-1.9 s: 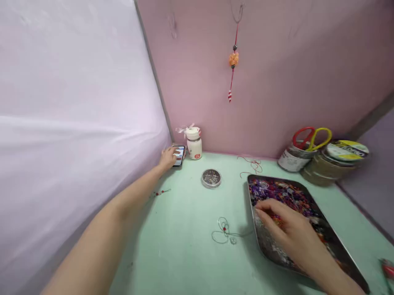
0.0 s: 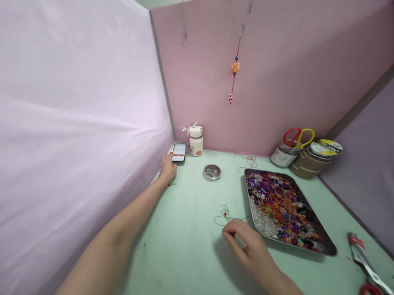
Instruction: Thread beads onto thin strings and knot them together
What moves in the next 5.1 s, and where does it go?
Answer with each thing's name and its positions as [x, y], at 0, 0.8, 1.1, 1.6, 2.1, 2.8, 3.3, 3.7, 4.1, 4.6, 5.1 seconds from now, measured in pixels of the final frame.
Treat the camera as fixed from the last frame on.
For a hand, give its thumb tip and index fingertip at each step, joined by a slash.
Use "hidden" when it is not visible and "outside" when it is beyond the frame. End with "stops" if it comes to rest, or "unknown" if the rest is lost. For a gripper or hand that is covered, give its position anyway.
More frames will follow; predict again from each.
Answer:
left hand: [173, 166]/[176, 154] [174, 166]/[177, 155] [174, 165]/[177, 154] [171, 165]/[174, 155] [172, 165]/[173, 155] [174, 170]/[174, 160] [174, 170]/[174, 161] [175, 171]/[176, 164] [176, 171]/[179, 164] [176, 170]/[178, 164] [207, 183]/[208, 181]
right hand: [228, 231]/[227, 239] [225, 239]/[225, 247] [224, 239]/[224, 248] [223, 240]/[223, 248] [224, 241]/[224, 249] [224, 242]/[225, 250] [224, 241]/[225, 249] [224, 241]/[225, 249] [224, 240]/[224, 248] [225, 241]/[225, 249] [219, 254]/[219, 259]

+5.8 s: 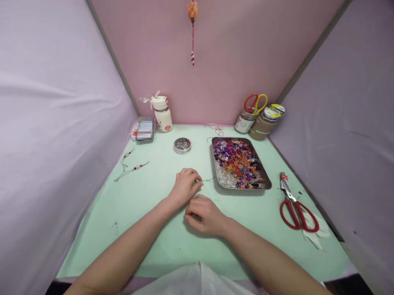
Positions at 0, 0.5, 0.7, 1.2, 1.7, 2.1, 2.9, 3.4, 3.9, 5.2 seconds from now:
thin green string with red bead: [203, 181] [203, 181] [203, 181] [196, 179] [188, 173] [187, 172] [188, 174] [188, 174] [189, 173] [185, 172]
clear round bead: [201, 184] [183, 175] hidden hidden hidden hidden hidden hidden hidden hidden
left hand: [201, 183]/[201, 182] [182, 177]/[186, 174] [189, 176]/[192, 176] [194, 177]/[195, 178] [188, 171]/[188, 173] [185, 171]/[187, 173] [186, 171]/[188, 174] [186, 172]/[188, 175] [186, 175]/[189, 174] [181, 170]/[178, 167]
right hand: [188, 214]/[189, 219] [187, 216]/[189, 219] [187, 216]/[188, 220] [187, 216]/[188, 220] [198, 188]/[196, 191] [192, 172]/[191, 168] [197, 172]/[195, 176] [198, 169]/[197, 172] [197, 167]/[196, 170] [189, 170]/[191, 174]

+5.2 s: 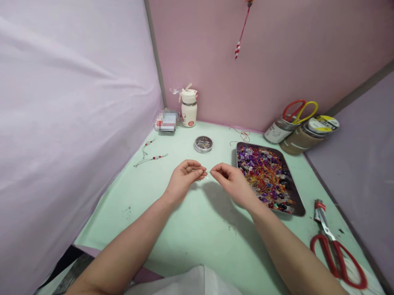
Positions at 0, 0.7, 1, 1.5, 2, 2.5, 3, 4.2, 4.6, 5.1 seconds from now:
thin green string with red bead: [206, 173] [208, 176] [207, 177] [209, 178] [207, 182] [208, 182] [207, 182] [207, 181] [205, 175] [209, 166]
left hand: [204, 170]/[199, 166] [207, 175]/[206, 172] [207, 175]/[206, 172] [208, 177]/[209, 176] [205, 184]/[207, 183] [206, 183]/[208, 183] [205, 182]/[205, 182] [207, 182]/[205, 184] [200, 173]/[197, 176] [190, 165]/[187, 166]
right hand: [212, 172]/[211, 176] [215, 175]/[213, 178] [213, 177]/[212, 178] [212, 177]/[212, 180] [213, 182]/[213, 183] [211, 178]/[211, 182] [209, 176]/[212, 181] [210, 178]/[212, 181] [218, 177]/[216, 179] [245, 170]/[244, 175]

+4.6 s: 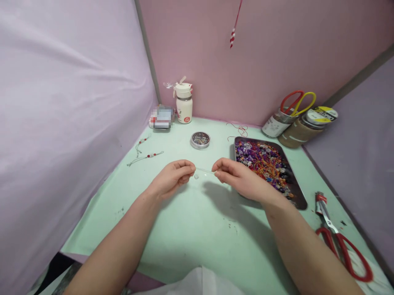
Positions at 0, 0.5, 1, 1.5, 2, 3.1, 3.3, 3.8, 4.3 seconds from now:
thin green string with red bead: [203, 170] [206, 162] [208, 163] [210, 165] [205, 169] [200, 177] [199, 171] [198, 169] [204, 179]
left hand: [197, 169]/[194, 172] [185, 160]/[183, 163] [188, 164]/[188, 162] [190, 168]/[195, 170] [192, 167]/[192, 169] [198, 175]/[199, 176] [197, 171]/[196, 174] [195, 168]/[195, 170] [199, 181]/[203, 184]
right hand: [216, 173]/[214, 174] [244, 163]/[244, 169] [254, 160]/[257, 166] [257, 157]/[258, 163] [257, 174]/[255, 177] [207, 173]/[204, 173] [205, 174]/[204, 174] [205, 182]/[202, 185] [207, 174]/[205, 178]

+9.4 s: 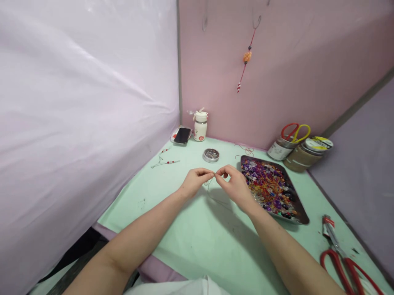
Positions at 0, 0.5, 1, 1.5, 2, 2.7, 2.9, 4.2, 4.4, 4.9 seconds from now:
thin green string with red bead: [213, 178] [214, 178] [212, 177] [210, 178] [207, 181] [205, 177] [205, 179] [215, 178] [220, 178] [226, 177]
left hand: [214, 175]/[215, 175] [214, 175]/[214, 176] [214, 174]/[213, 174] [212, 173]/[211, 174] [212, 176]/[211, 177] [208, 169]/[209, 169] [208, 168]/[209, 167] [215, 176]/[217, 176] [218, 180]/[220, 179] [221, 188]/[221, 188]
right hand: [218, 175]/[218, 178] [219, 175]/[218, 177] [213, 179]/[213, 183] [215, 179]/[209, 175] [209, 184]/[206, 187] [201, 192]/[203, 196] [208, 180]/[211, 185] [217, 170]/[215, 171] [228, 163]/[226, 165] [247, 154]/[243, 154]

